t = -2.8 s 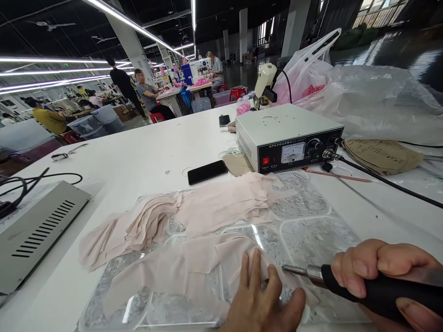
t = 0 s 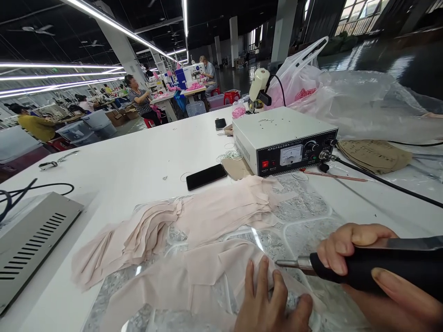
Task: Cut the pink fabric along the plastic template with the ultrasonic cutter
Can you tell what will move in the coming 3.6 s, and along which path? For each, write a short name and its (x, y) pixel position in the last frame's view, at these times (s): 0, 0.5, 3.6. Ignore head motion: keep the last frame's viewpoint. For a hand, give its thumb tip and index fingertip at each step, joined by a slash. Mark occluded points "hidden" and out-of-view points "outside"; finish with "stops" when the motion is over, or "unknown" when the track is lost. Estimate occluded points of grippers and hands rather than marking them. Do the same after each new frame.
black handheld ultrasonic cutter: hidden (368, 275) outside
single pale pink fabric piece: (204, 275) (202, 274) (238, 275)
left hand: (310, 313)/(307, 293) (312, 316)/(307, 294) (304, 270)/(314, 263)

